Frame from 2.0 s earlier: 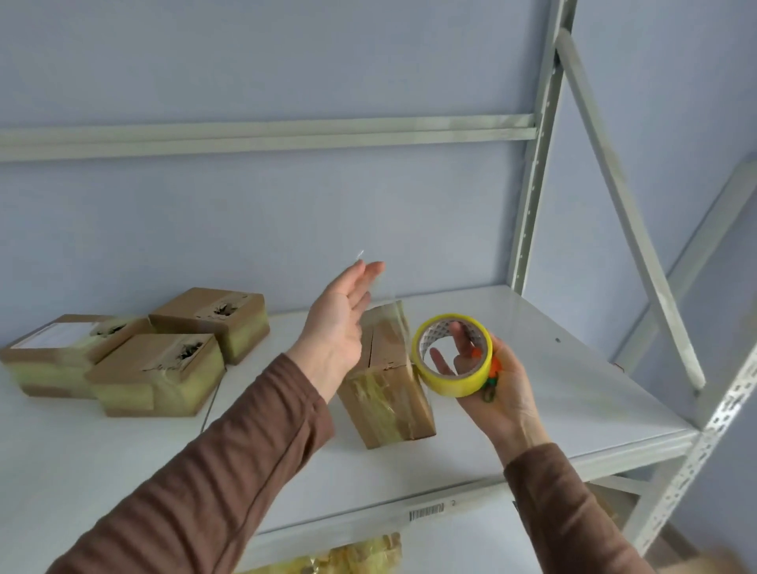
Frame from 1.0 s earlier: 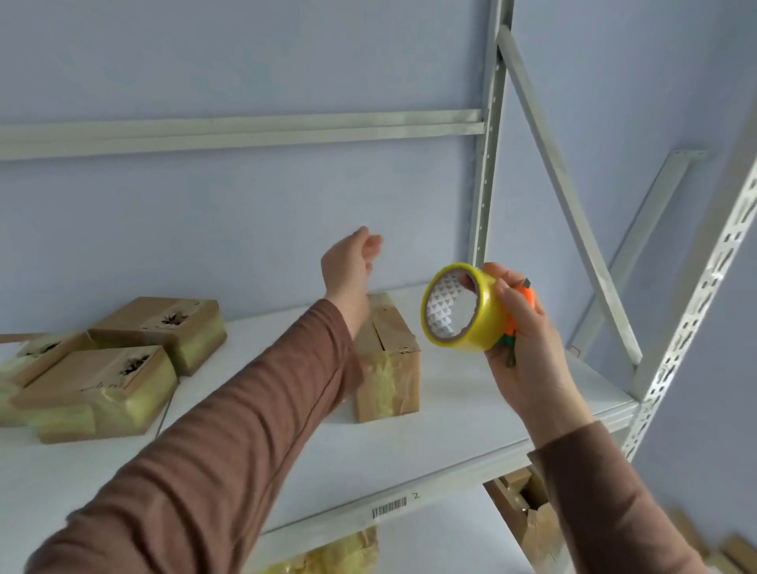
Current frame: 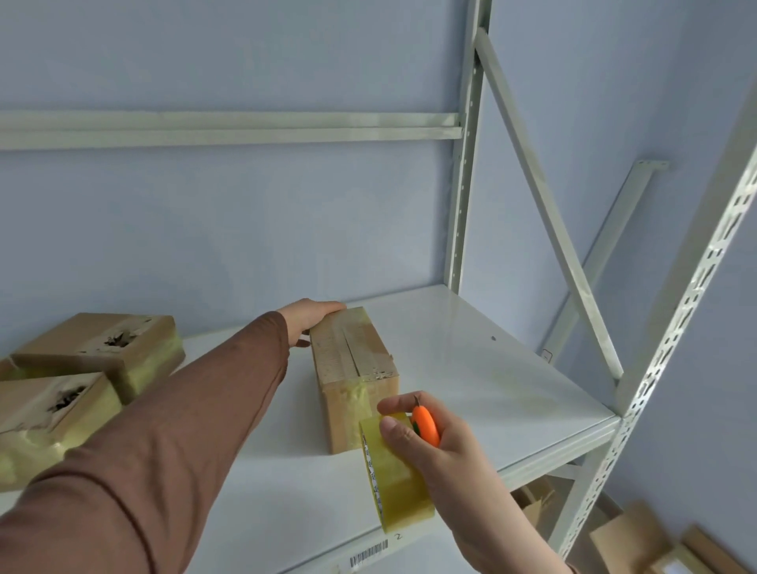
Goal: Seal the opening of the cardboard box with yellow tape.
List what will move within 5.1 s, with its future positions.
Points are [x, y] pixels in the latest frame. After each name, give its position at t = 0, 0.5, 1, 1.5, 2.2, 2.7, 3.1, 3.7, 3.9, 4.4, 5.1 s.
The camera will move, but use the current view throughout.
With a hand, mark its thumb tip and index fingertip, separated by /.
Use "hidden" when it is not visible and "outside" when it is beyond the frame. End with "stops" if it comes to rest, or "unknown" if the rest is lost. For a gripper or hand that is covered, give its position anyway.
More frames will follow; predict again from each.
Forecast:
small taped cardboard box: [354, 373] [354, 373] [354, 373] [322, 374] [288, 371] [286, 361] [270, 360] [290, 405] [289, 406] [282, 387] [256, 369]
yellow tape roll: [396, 471] [393, 477] [393, 479] [365, 421] [287, 278] [339, 439] [323, 386] [285, 329] [284, 325] [330, 444] [284, 342]
orange carrot-shaped cutter: [425, 426] [423, 436] [422, 446] [404, 381] [328, 296] [357, 394] [361, 359] [328, 349] [323, 346] [368, 420] [335, 336]
left hand: [349, 306]/[339, 323] [347, 294]/[348, 302] [351, 386]/[361, 315] [317, 355]/[334, 331] [294, 349]/[287, 297] [287, 343]/[300, 294] [257, 306]/[263, 316] [280, 377]/[286, 329] [284, 400]/[291, 329] [288, 390]/[309, 350] [251, 306]/[275, 284]
right hand: [381, 417]/[381, 411] [381, 428]/[379, 417] [386, 441]/[382, 428] [360, 375]/[354, 366] [295, 299]/[302, 309] [323, 397]/[330, 412] [318, 355]/[330, 348] [296, 352]/[296, 356] [292, 342]/[288, 350] [330, 419]/[348, 444] [294, 327]/[281, 330]

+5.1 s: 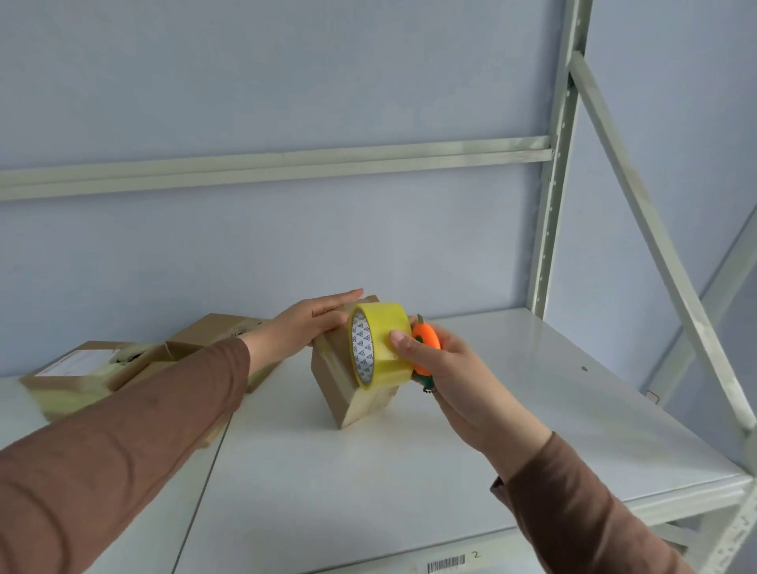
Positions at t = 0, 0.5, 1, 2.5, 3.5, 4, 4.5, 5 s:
yellow tape roll: [380, 344] [365, 300] [358, 328] [344, 326] [368, 443] [367, 445] [363, 448] [333, 467]
orange carrot-shaped cutter: [425, 343] [411, 305] [390, 320] [372, 336] [387, 409] [391, 351] [390, 371] [390, 371]
left hand: [347, 313]/[367, 295] [346, 336]/[363, 297] [339, 342]/[354, 305] [346, 375]/[343, 319] [320, 388]/[312, 382] [371, 395]/[385, 404] [362, 400]/[377, 407] [358, 416]/[369, 433]
right hand: [389, 332]/[378, 335] [391, 289]/[392, 304] [370, 310]/[377, 331] [350, 336]/[352, 344] [360, 393]/[383, 425] [385, 357]/[386, 355] [390, 372]/[393, 365] [378, 371]/[381, 375]

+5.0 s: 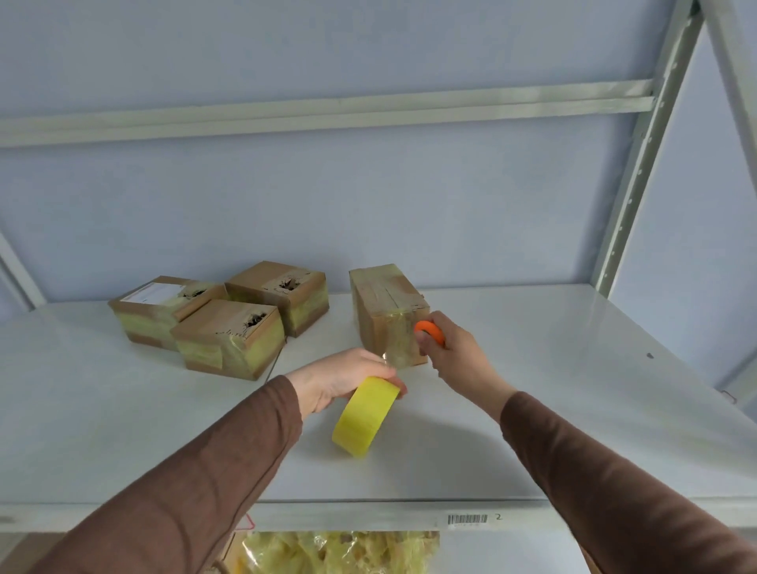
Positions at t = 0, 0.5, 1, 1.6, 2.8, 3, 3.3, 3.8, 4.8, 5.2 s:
small taped cardboard box: [388, 315] [388, 315] [388, 315] [388, 315] [371, 342] [372, 367] [372, 380] [379, 385] [381, 403] [387, 388]
yellow tape roll: [365, 417] [284, 446] [231, 420] [217, 411] stops
orange carrot-shaped cutter: [429, 333] [321, 366] [272, 394] hidden [271, 420] stops
left hand: [394, 373]/[404, 391] [319, 389]/[327, 409] [268, 402]/[266, 351] [373, 315]/[366, 287] [368, 383]/[344, 327] [296, 328]/[282, 307] [326, 334]/[328, 313] [338, 339]/[343, 329] [353, 371]/[345, 346] [333, 337]/[339, 328]
right hand: [418, 332]/[421, 337] [308, 371]/[317, 369] [273, 381]/[288, 383] [414, 305]/[411, 296] [378, 358]/[397, 326] [408, 358]/[397, 331] [400, 336]/[427, 306] [415, 337]/[410, 328] [404, 359]/[405, 345] [417, 333]/[417, 333]

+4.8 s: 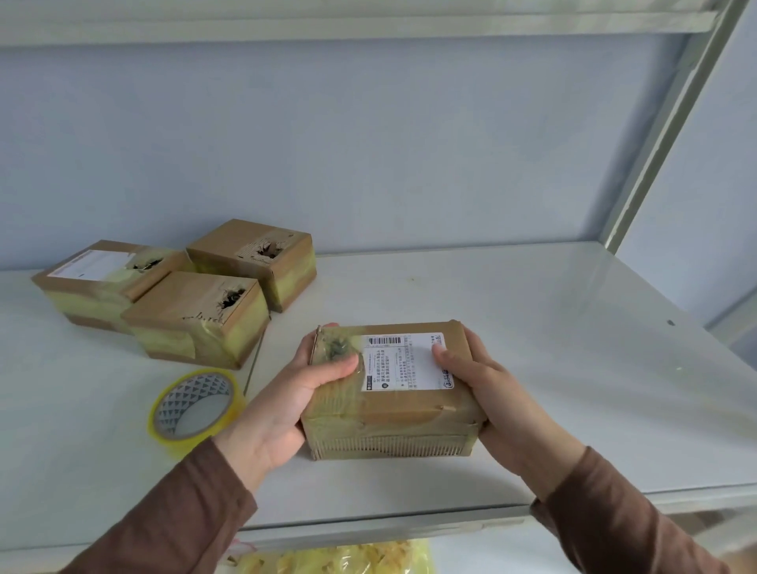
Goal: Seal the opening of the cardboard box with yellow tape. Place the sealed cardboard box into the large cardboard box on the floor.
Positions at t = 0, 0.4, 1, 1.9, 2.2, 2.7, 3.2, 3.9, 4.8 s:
small taped cardboard box: [393, 389] [403, 379] [404, 375] [402, 387] [403, 378] [427, 361] [562, 397] outside outside
left hand: [369, 367]/[351, 331] [344, 330]/[348, 313] [392, 379]/[389, 312] [346, 362]/[330, 310] [346, 333]/[337, 310] [394, 359]/[397, 336] [499, 429]/[492, 368] outside outside
right hand: [430, 349]/[425, 328] [453, 323]/[445, 317] [421, 375]/[414, 316] [459, 360]/[464, 312] [447, 344]/[450, 313] [481, 351]/[477, 355] [582, 461]/[608, 420] outside outside

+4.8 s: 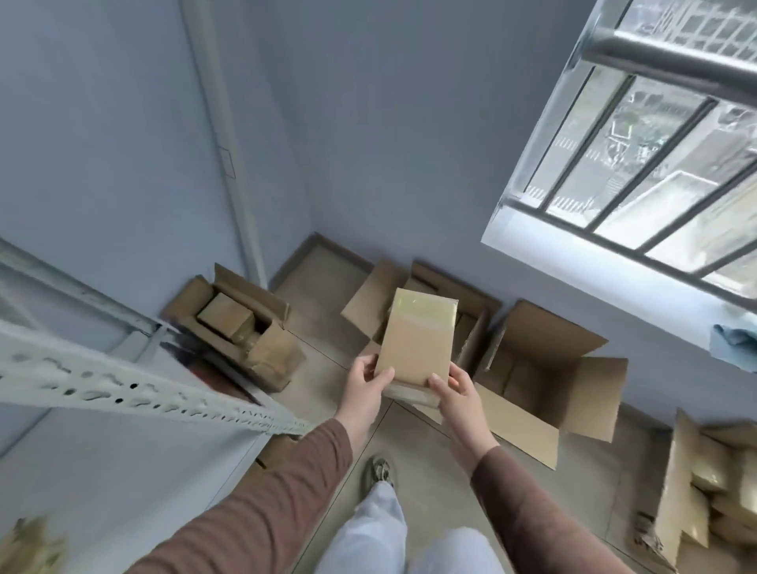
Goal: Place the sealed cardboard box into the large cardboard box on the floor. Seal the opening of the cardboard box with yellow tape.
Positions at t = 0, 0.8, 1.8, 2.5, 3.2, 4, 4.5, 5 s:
small taped cardboard box: [418, 341] [436, 325] [440, 315] [463, 272] hidden hidden hidden hidden
left hand: [391, 371]/[383, 359] [420, 334]/[413, 339] [425, 334]/[419, 337] [374, 267]/[367, 261] unknown
right hand: [429, 377]/[437, 360] [439, 345]/[447, 345] [445, 338]/[452, 331] [389, 252]/[391, 240] outside unknown

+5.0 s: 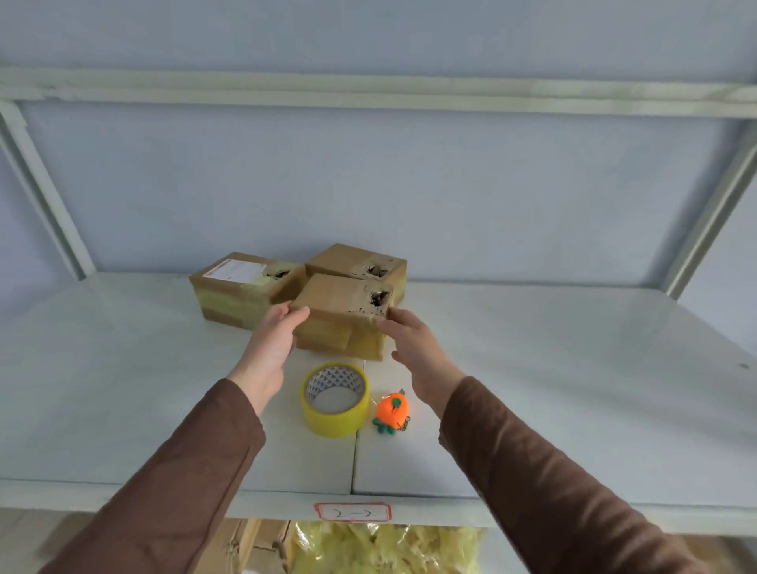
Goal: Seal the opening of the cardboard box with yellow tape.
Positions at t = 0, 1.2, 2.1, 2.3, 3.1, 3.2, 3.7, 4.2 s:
yellow tape roll: [335, 399] [356, 411] [469, 422] [489, 399] [547, 397] [555, 411] [559, 419] [557, 406]
orange carrot-shaped cutter: [393, 411] [390, 404] [612, 328] [561, 383] [579, 391] [592, 391] [589, 417] [581, 386]
small cardboard box with a torn hole: [343, 316] [496, 348] stops
left hand: [309, 309]/[303, 310] [383, 406]/[382, 398] [501, 380]/[495, 385] [497, 346]/[502, 354] [517, 290]/[523, 307] [528, 281]/[530, 298] [529, 275]/[524, 288] [514, 295]/[504, 305]
right hand: [378, 318]/[376, 312] [391, 399]/[418, 347] [581, 306]/[595, 335] [537, 363]/[523, 357] [551, 372]/[551, 334] [562, 369]/[564, 335] [560, 403]/[560, 371] [554, 373]/[552, 352]

